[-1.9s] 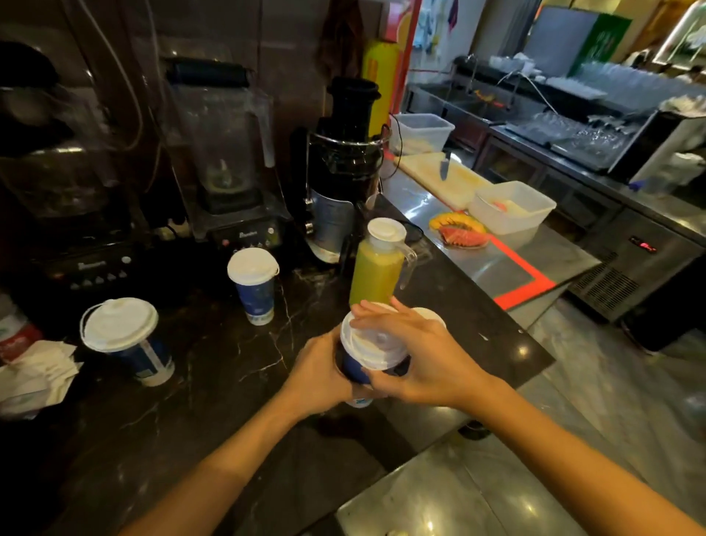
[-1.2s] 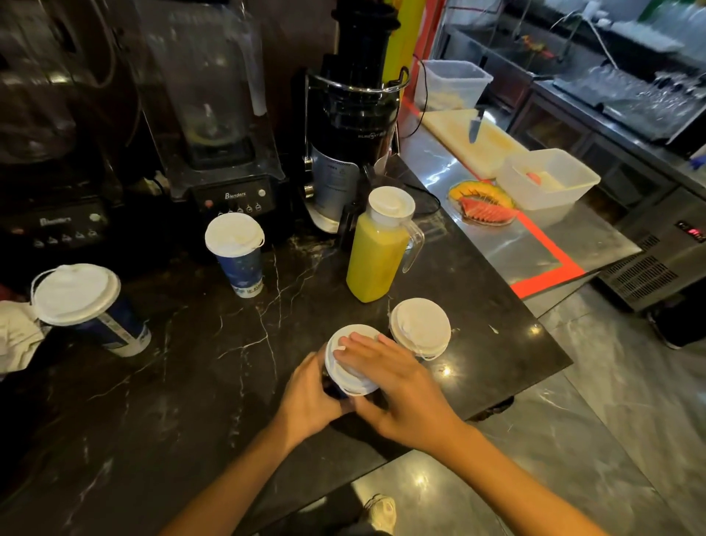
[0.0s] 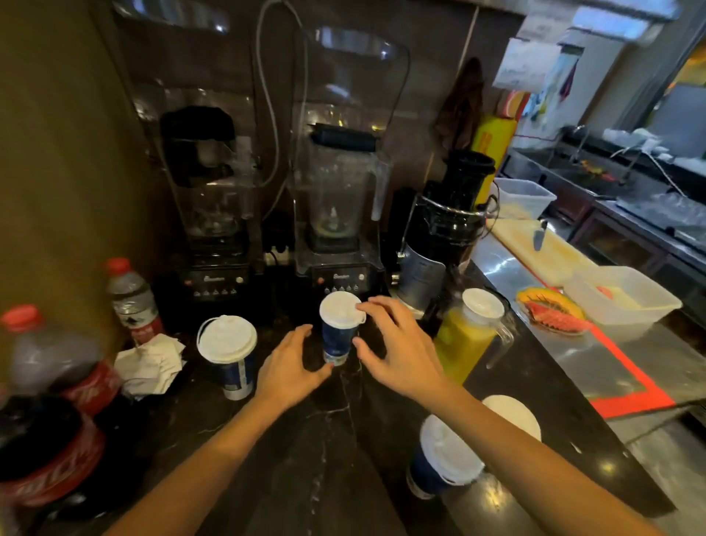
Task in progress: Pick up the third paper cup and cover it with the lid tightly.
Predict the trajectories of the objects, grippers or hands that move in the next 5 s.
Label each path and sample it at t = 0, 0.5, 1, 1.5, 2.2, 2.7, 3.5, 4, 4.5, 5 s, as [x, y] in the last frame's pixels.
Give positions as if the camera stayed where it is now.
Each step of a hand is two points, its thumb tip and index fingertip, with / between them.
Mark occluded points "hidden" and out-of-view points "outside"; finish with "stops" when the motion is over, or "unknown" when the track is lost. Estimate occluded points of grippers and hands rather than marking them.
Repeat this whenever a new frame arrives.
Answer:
blue paper cup with white lid: [340, 327] [334, 329] [339, 326] [353, 306] [375, 302] [418, 321] [458, 286] [469, 306] [440, 272] [453, 287]
left hand: [332, 363]/[308, 321] [344, 357]/[319, 323] [347, 350]/[330, 325] [361, 324]/[338, 294] [413, 334]/[363, 263] [447, 343]/[422, 273] [483, 315]/[466, 250] [486, 332]/[499, 257] [461, 307]/[422, 230] [465, 314]/[458, 242]
right hand: [357, 340]/[362, 306] [328, 326]/[329, 299] [330, 325]/[333, 294] [339, 283]/[349, 261] [374, 253]/[371, 245] [425, 268]/[410, 257] [468, 236]/[431, 228] [490, 250]/[460, 243] [469, 227]/[434, 209] [482, 232]/[439, 215]

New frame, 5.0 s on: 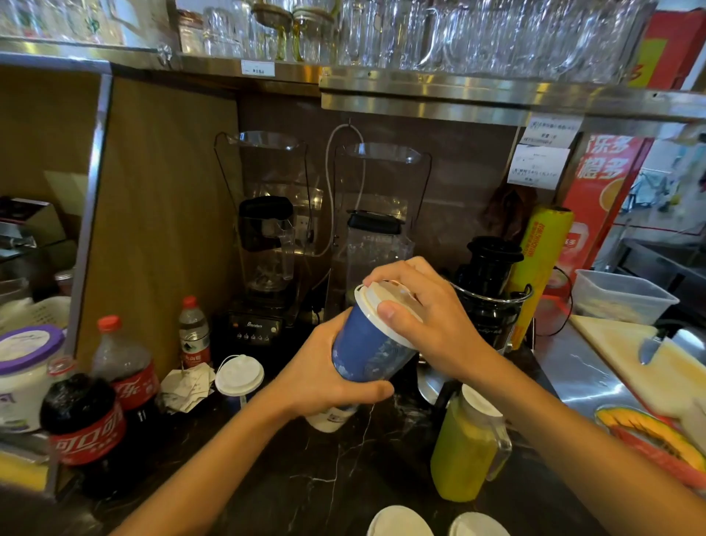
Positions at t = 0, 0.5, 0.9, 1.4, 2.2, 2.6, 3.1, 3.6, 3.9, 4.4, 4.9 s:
blue paper cup with white lid: [367, 349] [373, 334] [371, 350] [368, 349] [361, 332] [359, 338] [368, 338] [384, 327] [386, 281] [370, 263] [365, 259]
left hand: [389, 381]/[387, 310] [396, 374]/[374, 302] [392, 384]/[399, 318] [387, 383]/[396, 320] [383, 368]/[368, 302] [376, 375]/[370, 305] [391, 372]/[385, 302] [406, 335]/[414, 301] [417, 306]/[389, 254] [403, 274]/[375, 231] [387, 264]/[373, 226]
right hand: [377, 300]/[363, 283] [376, 290]/[382, 292] [390, 301]/[383, 288] [390, 301]/[377, 288] [380, 280]/[367, 272] [373, 294]/[363, 280] [387, 284]/[366, 275] [380, 275]/[366, 242] [373, 226]/[368, 205] [362, 191]/[353, 179] [350, 184]/[336, 160]

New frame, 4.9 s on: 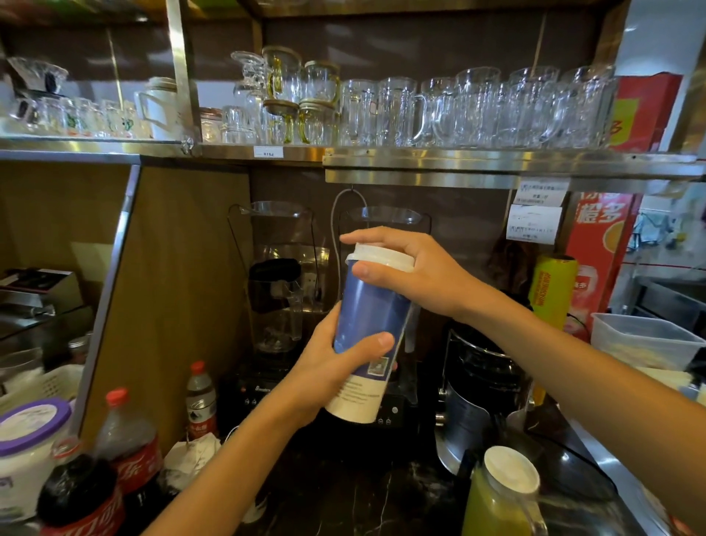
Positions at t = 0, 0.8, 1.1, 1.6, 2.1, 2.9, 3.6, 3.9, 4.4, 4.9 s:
blue paper cup with white lid: [371, 332] [346, 322] [342, 326] [334, 328] [330, 312] [337, 307] [343, 319] [353, 330] [359, 339] [355, 426]
left hand: [393, 337]/[377, 295] [380, 339]/[348, 297] [369, 337]/[342, 299] [355, 339]/[347, 313] [368, 334]/[308, 265] [378, 329]/[330, 268] [377, 333]/[340, 272] [372, 345]/[359, 293] [381, 351]/[376, 301] [359, 455]/[363, 377]
right hand: [353, 261]/[339, 239] [327, 257]/[312, 240] [315, 258]/[303, 242] [310, 258]/[290, 242] [301, 259]/[291, 237] [313, 261]/[311, 234] [326, 255]/[323, 234] [337, 264]/[326, 234] [351, 278]/[341, 245] [359, 419]/[343, 352]

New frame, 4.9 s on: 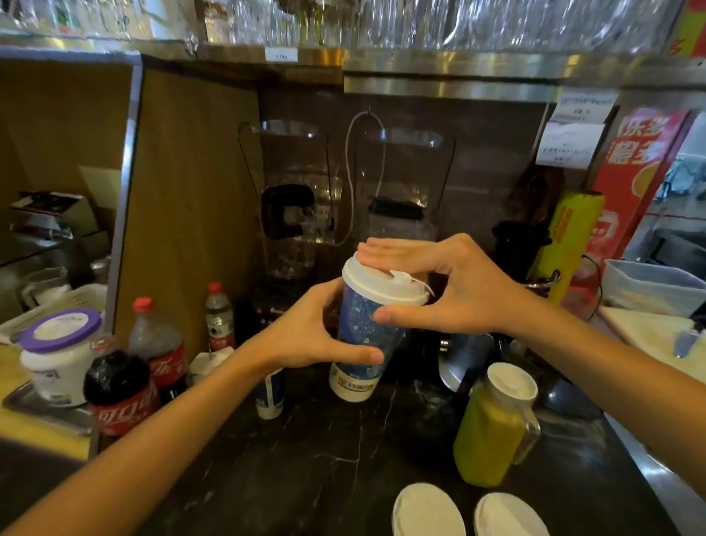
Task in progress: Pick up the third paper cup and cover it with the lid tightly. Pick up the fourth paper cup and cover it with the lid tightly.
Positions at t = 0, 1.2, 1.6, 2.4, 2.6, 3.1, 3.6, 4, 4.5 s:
blue paper cup with white lid: [372, 326] [340, 498] [336, 490] [336, 470] [336, 470] [336, 470] hidden hidden hidden
blue paper cup with white lid: [268, 389] [268, 389] [268, 389] [238, 355] [234, 357] [225, 343] [153, 253] [83, 202] [94, 213]
left hand: [375, 349]/[381, 282] [344, 535]/[337, 457] [318, 534]/[320, 452] [264, 397]/[249, 361] [270, 402]/[263, 368] [276, 379]/[271, 348] [224, 286]/[227, 247] [195, 268]/[174, 195] [207, 284]/[196, 220]
right hand: [379, 312]/[364, 251] [344, 523]/[324, 475] [328, 496]/[310, 458] [256, 339]/[264, 319] [247, 361]/[263, 335] [245, 330]/[262, 313] [202, 209]/[231, 216] [106, 153]/[179, 158] [137, 171]/[195, 189]

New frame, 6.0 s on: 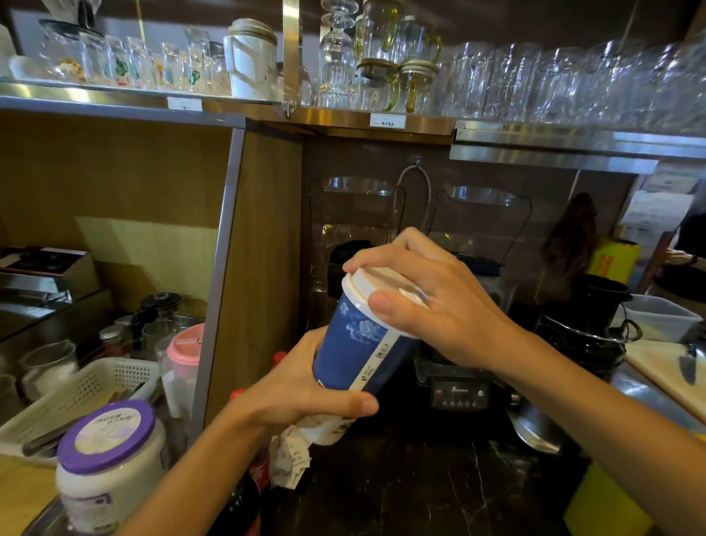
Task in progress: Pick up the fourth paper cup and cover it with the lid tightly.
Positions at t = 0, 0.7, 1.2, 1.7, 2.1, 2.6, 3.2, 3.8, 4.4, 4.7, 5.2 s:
blue paper cup with white lid: [360, 349] [377, 355] [372, 324] [357, 349] [367, 334] [356, 351] [343, 354] [352, 370] [370, 327] [377, 342] [400, 338]
left hand: [376, 395]/[381, 334] [389, 399]/[399, 338] [388, 368]/[364, 300] [377, 389]/[373, 329] [386, 377]/[355, 305] [380, 390]/[370, 323] [366, 388]/[353, 327] [369, 411]/[397, 354] [406, 344]/[370, 278] [402, 341]/[401, 297] [427, 340]/[422, 291]
right hand: [373, 283]/[347, 264] [383, 280]/[380, 278] [370, 259]/[372, 275] [367, 279]/[349, 272] [371, 276]/[388, 280] [368, 288]/[362, 268] [373, 281]/[338, 269] [358, 300]/[333, 272] [378, 265]/[351, 236] [378, 274]/[352, 235] [395, 270]/[371, 225]

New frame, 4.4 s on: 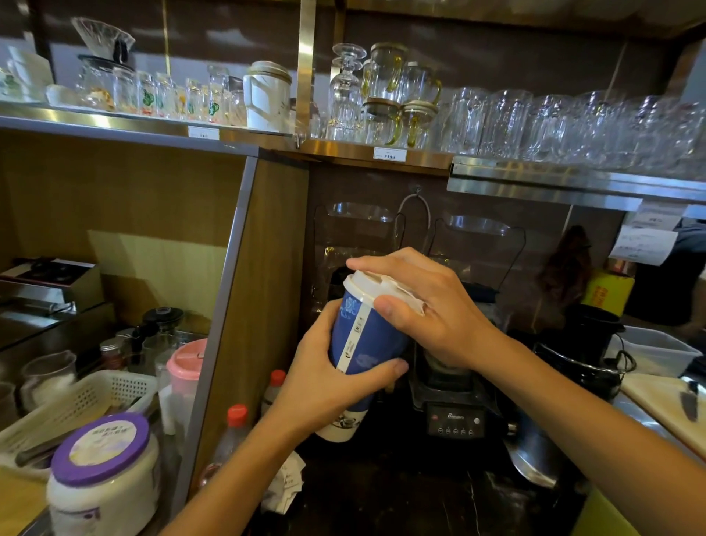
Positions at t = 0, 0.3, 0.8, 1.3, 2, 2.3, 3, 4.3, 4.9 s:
blue paper cup with white lid: [366, 346] [373, 360] [394, 356] [410, 351] [409, 320] [405, 324] [411, 313] [403, 358] [398, 480]
left hand: [400, 363]/[368, 299] [396, 359]/[397, 318] [420, 360]/[417, 314] [432, 350]/[426, 298] [452, 336]/[404, 265] [439, 329]/[404, 265] [445, 326]/[412, 262] [420, 358]/[408, 313] [412, 505]/[405, 420]
right hand: [376, 287]/[352, 260] [375, 295]/[352, 259] [391, 292]/[371, 250] [404, 282]/[382, 245] [402, 269]/[384, 226] [386, 279]/[371, 231] [399, 259]/[388, 221] [396, 298]/[385, 269] [413, 467]/[394, 398]

